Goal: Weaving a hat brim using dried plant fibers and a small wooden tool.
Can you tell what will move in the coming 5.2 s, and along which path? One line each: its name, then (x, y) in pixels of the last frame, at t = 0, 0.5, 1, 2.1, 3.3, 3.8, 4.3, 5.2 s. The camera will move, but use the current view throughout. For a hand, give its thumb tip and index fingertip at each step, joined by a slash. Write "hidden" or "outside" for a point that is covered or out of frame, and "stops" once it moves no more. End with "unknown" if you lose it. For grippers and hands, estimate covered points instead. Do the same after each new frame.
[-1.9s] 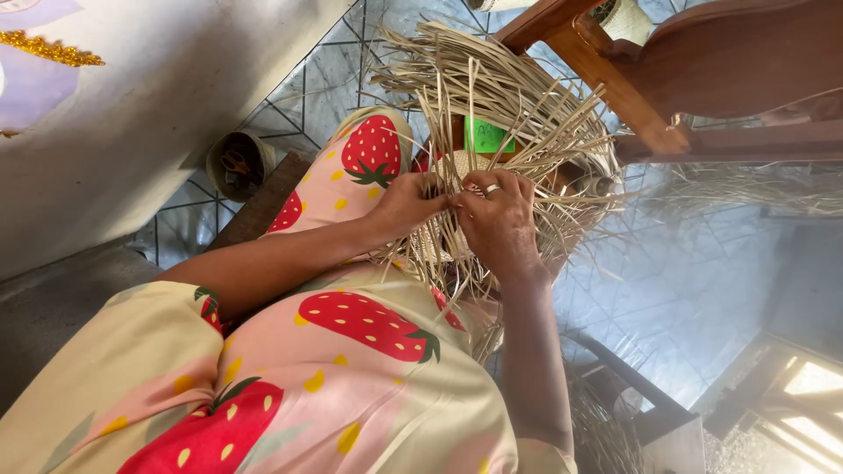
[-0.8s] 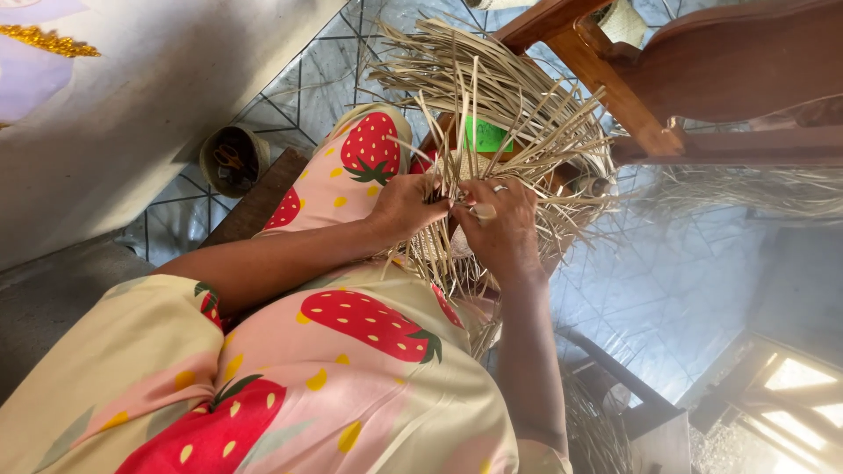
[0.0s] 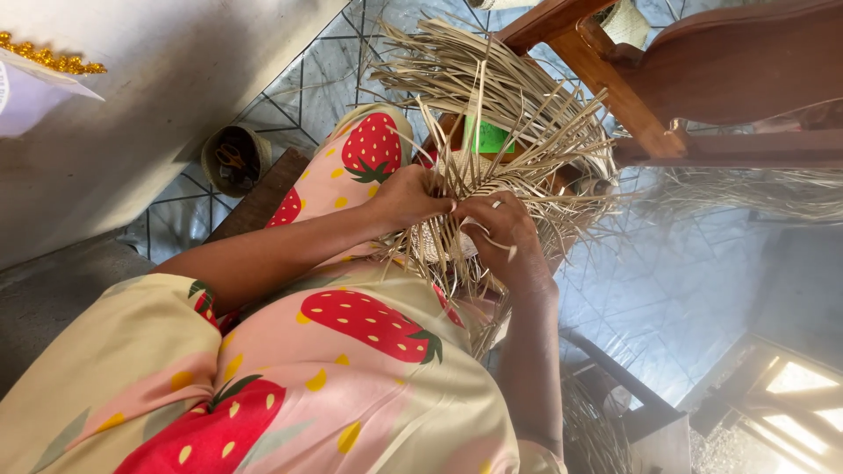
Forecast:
partly woven straw hat: (456, 219) (456, 216) (458, 218) (457, 210) (464, 213) (471, 214) (459, 214) (480, 220)
slim bundle of dried fibers: hidden hidden hidden (566, 286) (566, 286) (566, 286) (566, 286) (601, 334)
left hand: (457, 203)/(448, 208) (453, 206)/(444, 207) (458, 192)/(456, 195) (431, 206)/(433, 197) (440, 196)/(422, 212) (450, 208)/(441, 197) (433, 189)/(402, 203) (573, 272)/(576, 269)
right hand: (461, 228)/(455, 221) (464, 187)/(461, 192) (465, 203)/(472, 208) (488, 302)/(484, 308) (617, 290)/(617, 284) (413, 277)/(409, 263) (547, 305)/(540, 300) (544, 355)/(548, 360)

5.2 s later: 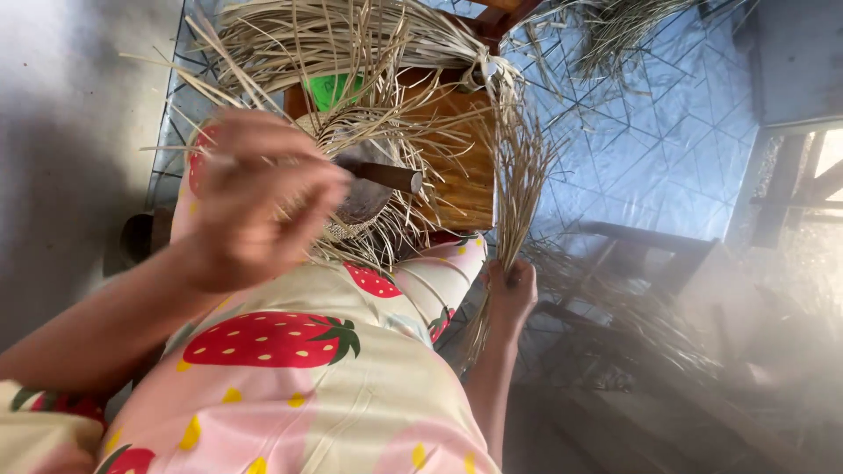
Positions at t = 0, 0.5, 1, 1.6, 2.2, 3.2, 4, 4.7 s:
slim bundle of dried fibers: (511, 217) (499, 219) (456, 216) (448, 190) stops
single dried fiber strand: hidden hidden (398, 126) (469, 206) (426, 186) (401, 195) (346, 189) (296, 168)
left hand: (339, 179)/(330, 175) (522, 156)/(504, 156) (366, 12)/(360, 46) (436, 222)/(451, 223) (394, 202)/(400, 220) (370, 221)/(376, 202) (293, 179)/(303, 125) (269, 185)/(274, 170)
right hand: (496, 265)/(502, 268) (485, 283)/(497, 286) (463, 258)/(470, 249) (511, 177)/(498, 186) (415, 202)/(401, 201) (404, 213)/(404, 201) (369, 203)/(361, 205) (314, 168)/(304, 160)

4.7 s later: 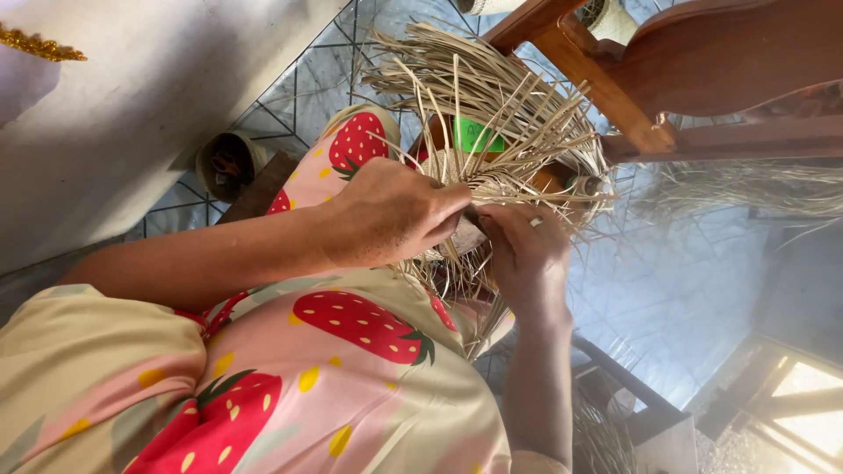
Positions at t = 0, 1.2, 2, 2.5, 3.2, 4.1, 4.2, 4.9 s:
partly woven straw hat: (461, 211) (440, 210) stops
single dried fiber strand: (473, 209) (416, 206) (412, 205) (416, 205) (419, 205) hidden hidden hidden
left hand: (445, 211)/(457, 202) (406, 210)/(406, 210) (398, 206)/(397, 197) (404, 211)/(404, 200) (406, 207)/(411, 200) (407, 210)/(413, 203) (407, 208)/(413, 202) (416, 210)/(413, 203)
right hand: (484, 216)/(481, 206) (430, 205)/(431, 210) (422, 207)/(423, 212) (429, 209)/(428, 213) (430, 207)/(432, 210) (420, 206)/(412, 206) (420, 213)/(413, 212) (423, 195)/(418, 195)

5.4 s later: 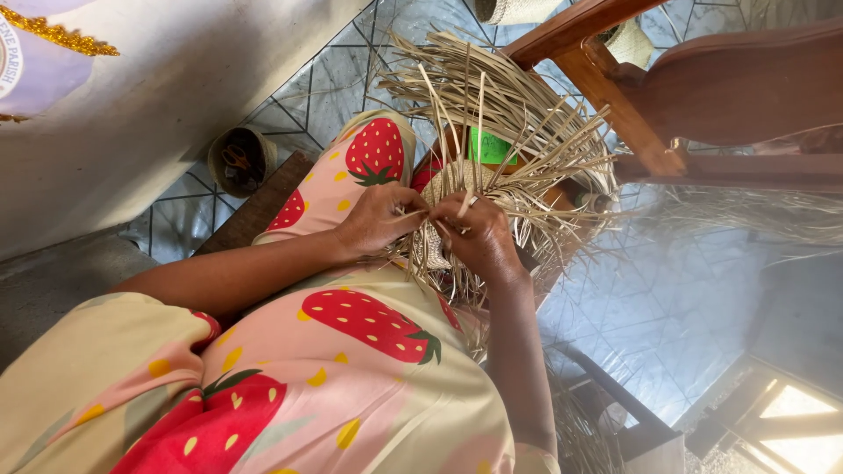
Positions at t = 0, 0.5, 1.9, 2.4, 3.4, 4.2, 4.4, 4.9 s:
left hand: (426, 215)/(430, 210) (426, 212)/(424, 216) (432, 218)/(432, 217) (435, 219)/(434, 220) (440, 210)/(427, 214) (452, 215)/(441, 197) (460, 221)/(454, 208) (447, 230)/(447, 214)
right hand: (436, 219)/(432, 216) (449, 222)/(439, 219) (441, 218)/(437, 208) (441, 227)/(442, 225) (453, 219)/(460, 221) (484, 220)/(486, 211) (458, 214)/(463, 199) (473, 204)/(474, 204)

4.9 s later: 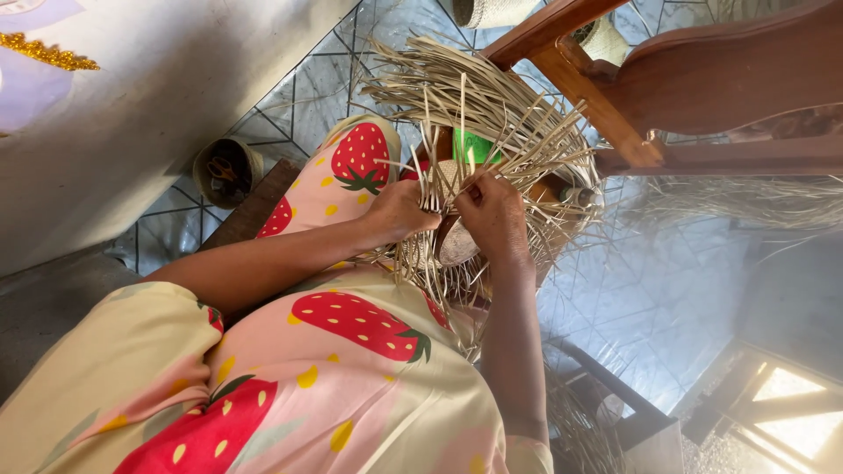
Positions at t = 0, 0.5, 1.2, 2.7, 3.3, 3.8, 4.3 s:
left hand: (436, 227)/(435, 212) (436, 220)/(441, 207) (444, 217)/(442, 209) (406, 208)/(401, 207) (410, 211)/(411, 205) (410, 212)/(409, 214) (411, 215)/(412, 213)
right hand: (459, 200)/(460, 200) (450, 207)/(452, 203) (450, 206)/(452, 203) (458, 208)/(450, 203) (445, 188)/(444, 168) (470, 174)/(473, 144) (447, 236)/(446, 211)

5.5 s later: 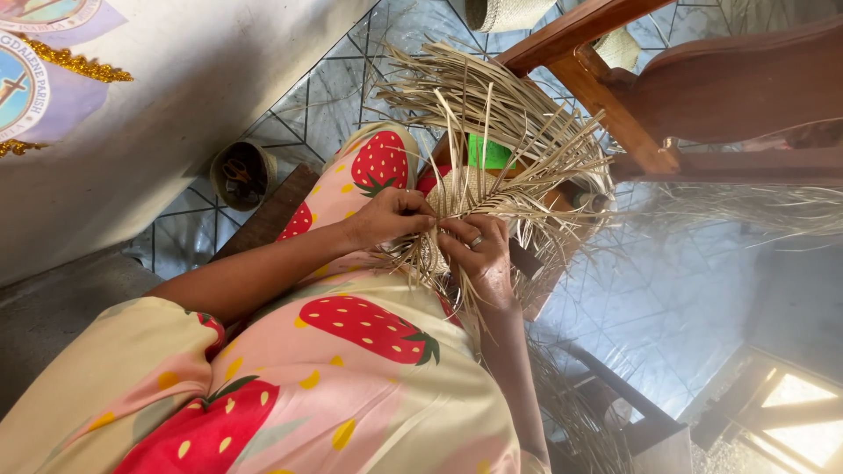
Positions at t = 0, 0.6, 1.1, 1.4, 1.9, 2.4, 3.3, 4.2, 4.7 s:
right hand: (442, 237)/(440, 242) (442, 236)/(438, 237) (438, 210)/(446, 203) (437, 228)/(439, 224) (445, 209)/(447, 208) (449, 193)/(453, 189) (448, 223)/(452, 224) (448, 199)/(447, 199) (446, 222)/(451, 216)

